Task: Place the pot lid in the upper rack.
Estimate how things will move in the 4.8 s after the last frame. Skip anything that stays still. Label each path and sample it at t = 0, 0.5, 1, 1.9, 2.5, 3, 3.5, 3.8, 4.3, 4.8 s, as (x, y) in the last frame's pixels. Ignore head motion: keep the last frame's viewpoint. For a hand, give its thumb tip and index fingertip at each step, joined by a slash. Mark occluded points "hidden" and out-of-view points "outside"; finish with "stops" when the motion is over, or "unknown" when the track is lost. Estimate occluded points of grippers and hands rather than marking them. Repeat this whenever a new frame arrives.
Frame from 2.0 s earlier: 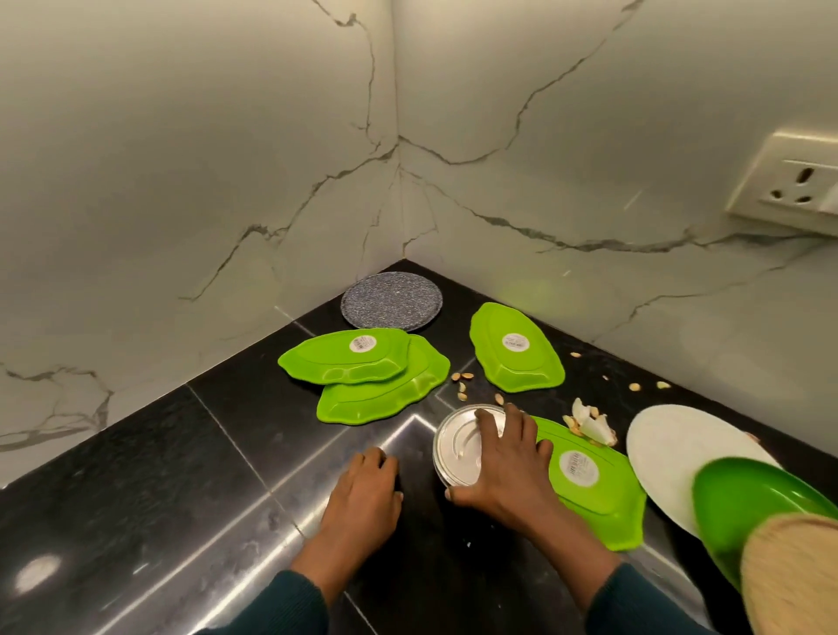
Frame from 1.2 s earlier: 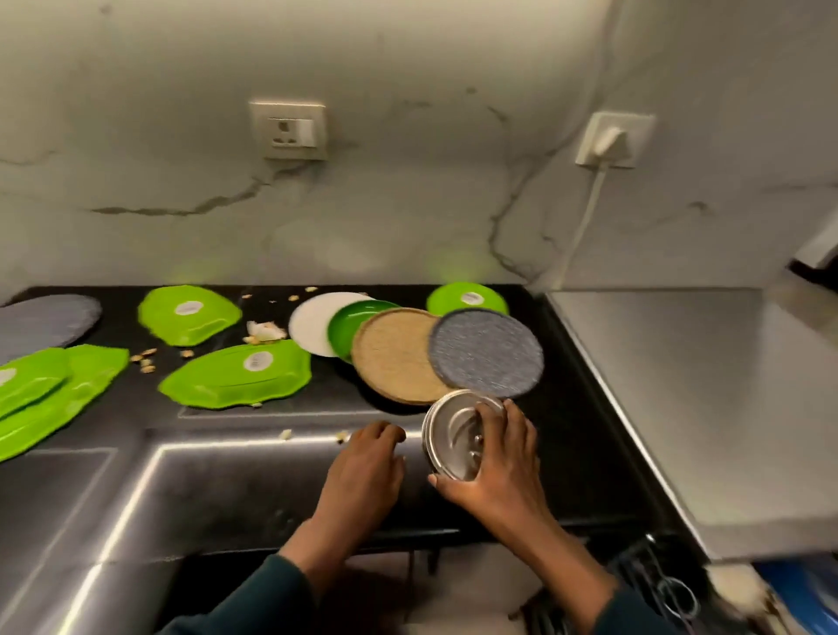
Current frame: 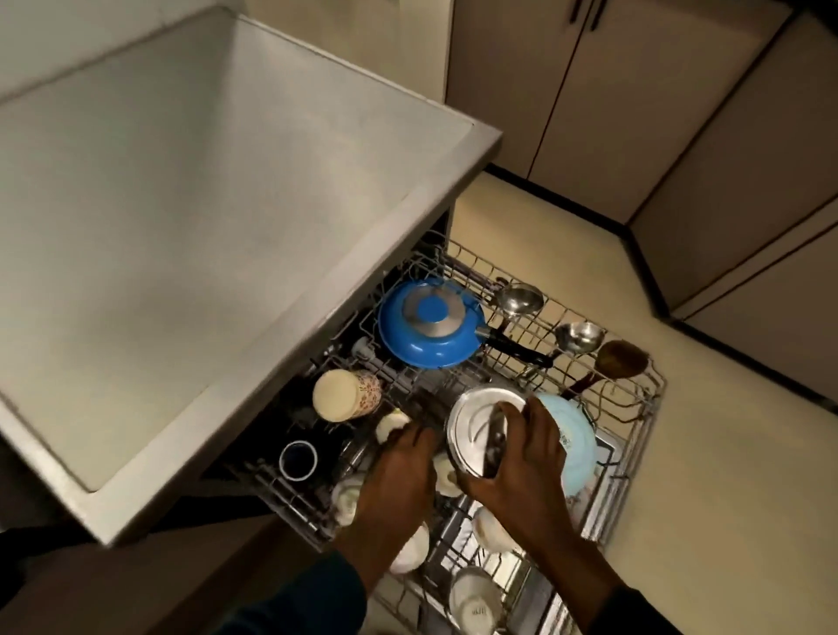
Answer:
round steel pot lid: (488, 429) (468, 395) (461, 397) (465, 403) (465, 403) (465, 403) (465, 403) (465, 403) (465, 403) hidden
wire dishwasher rack with cups and bowls: (458, 439) (458, 439) (458, 439) (458, 439) (458, 439) (458, 439) (476, 418) (428, 383) (342, 321) (325, 312)
left hand: (427, 461)/(439, 431) (435, 427)/(442, 400) (426, 442)/(430, 424) (453, 601)/(458, 566) outside outside/(628, 614) (600, 592)/(596, 586) (528, 557)/(529, 531) (367, 423)/(367, 407) (332, 406)/(333, 390)
right hand: (454, 476)/(502, 408) (445, 443)/(475, 381) (439, 436)/(468, 378) (538, 552)/(519, 523) (670, 627)/(646, 585) (644, 540)/(622, 525) (622, 491)/(605, 501) (557, 457)/(542, 458) (425, 361)/(411, 361) (395, 337)/(377, 333)

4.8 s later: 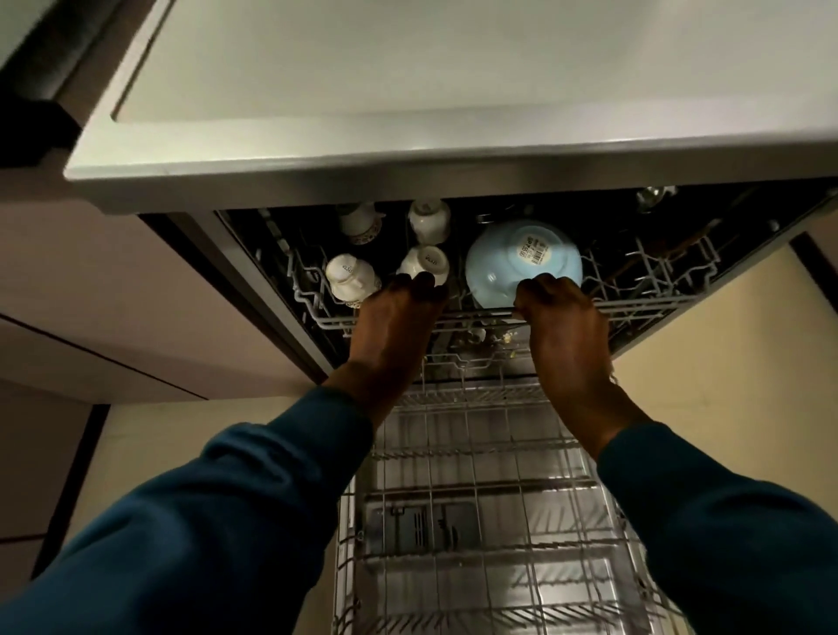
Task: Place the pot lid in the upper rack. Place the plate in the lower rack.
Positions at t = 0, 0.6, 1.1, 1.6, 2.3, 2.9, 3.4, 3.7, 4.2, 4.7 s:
wire dishwasher rack with cups and bowls: (498, 236) (500, 288) stops
left hand: (415, 326)/(432, 310) (301, 475)/(307, 377) unknown
right hand: (544, 325)/(529, 302) (457, 556)/(438, 534) unknown

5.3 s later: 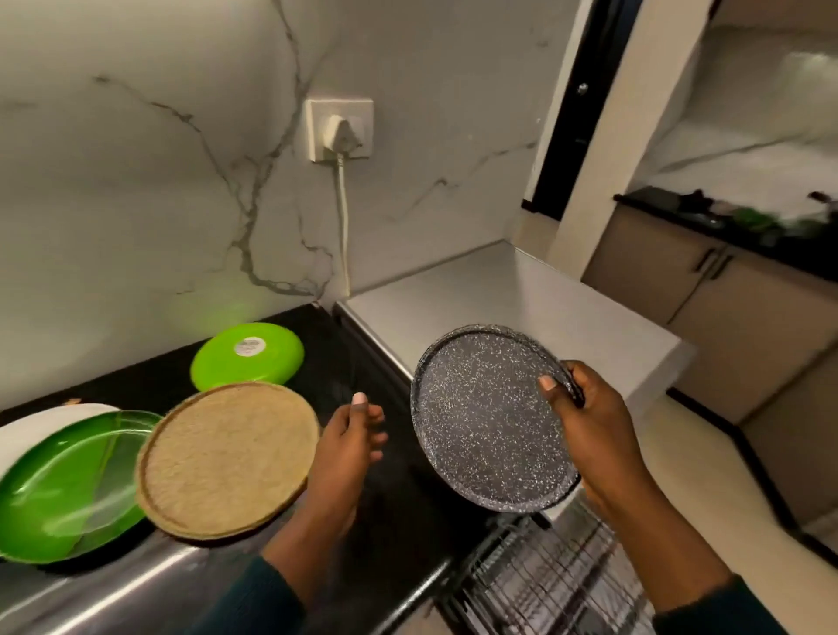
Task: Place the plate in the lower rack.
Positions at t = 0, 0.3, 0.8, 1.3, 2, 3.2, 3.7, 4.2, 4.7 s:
grey speckled plate: (496, 418) (702, 495) outside (780, 620) (720, 573) (710, 583) stops
left hand: (359, 397)/(381, 412) (537, 455)/(553, 476) (696, 554)/(695, 579) (642, 581)/(638, 603) (652, 593)/(642, 599) (665, 617)/(657, 611) (775, 565)/(776, 557) (625, 458)/(634, 449) (310, 446)/(312, 431)
right hand: (545, 375)/(538, 374) (771, 456)/(763, 453) outside (816, 630)/(806, 613) (743, 572)/(738, 563) outside/(757, 626) (814, 597)/(814, 582) (677, 573)/(680, 546) (391, 506)/(377, 464)

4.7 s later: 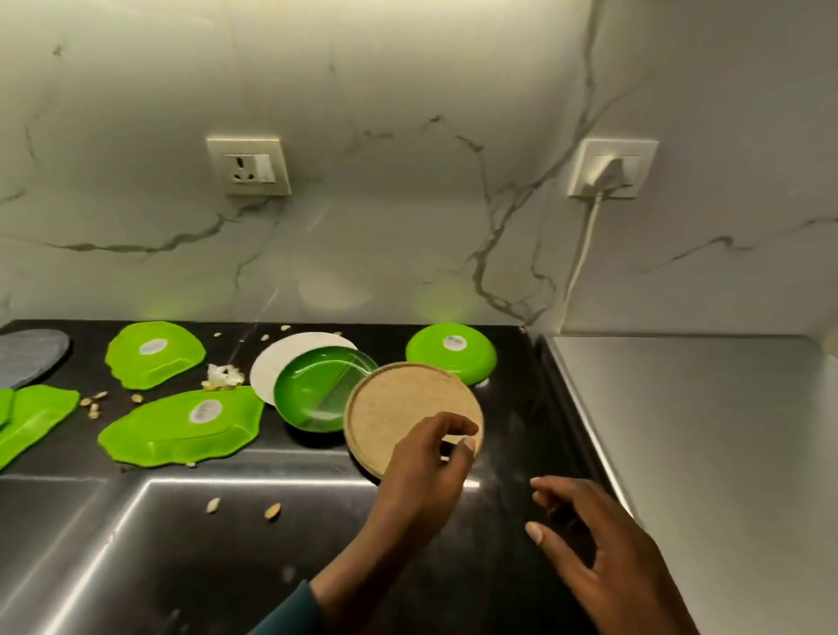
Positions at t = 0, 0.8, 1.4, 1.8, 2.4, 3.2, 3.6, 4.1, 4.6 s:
tan speckled plate: (411, 419) (420, 437) (482, 403) (626, 428) outside outside outside outside outside
left hand: (471, 439)/(478, 428) (371, 355)/(374, 352) (410, 343)/(412, 338) (501, 370)/(505, 366) outside outside outside outside outside
right hand: (521, 544)/(524, 493) (452, 399)/(472, 385) (541, 366)/(536, 369) (720, 416)/(710, 408) outside outside outside outside outside

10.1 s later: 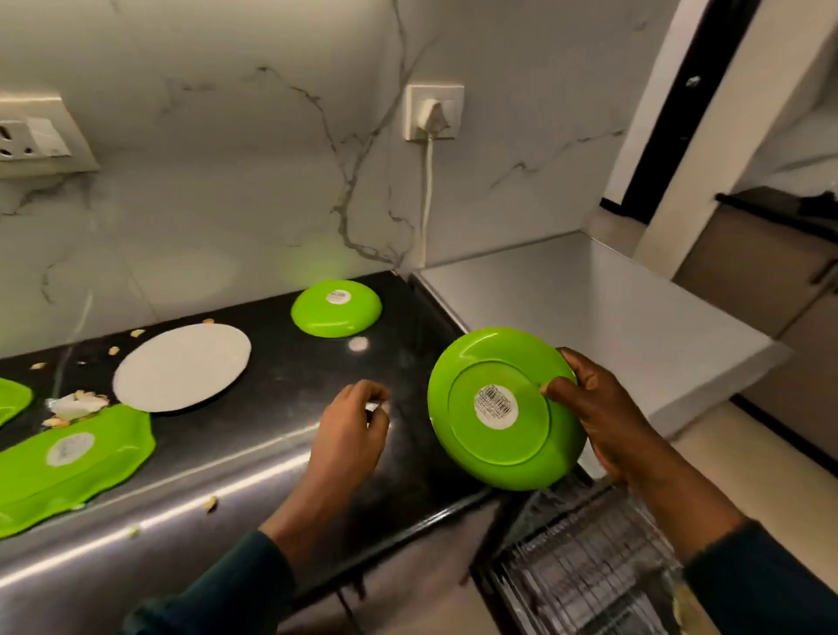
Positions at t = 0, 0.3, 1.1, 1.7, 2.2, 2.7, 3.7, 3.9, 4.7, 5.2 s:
round green plastic plate: (507, 408) (717, 507) outside outside outside outside (725, 628) (725, 628) hidden hidden
left hand: (380, 408)/(386, 397) (552, 471)/(565, 457) (661, 630)/(670, 626) outside outside outside (704, 591)/(703, 570) (699, 532)/(700, 528) (440, 443)/(434, 428) (167, 466)/(171, 451)
right hand: (542, 386)/(526, 361) (777, 498)/(745, 458) outside outside outside outside outside/(754, 604) (761, 534)/(750, 499) (521, 471)/(501, 435) (257, 479)/(237, 446)

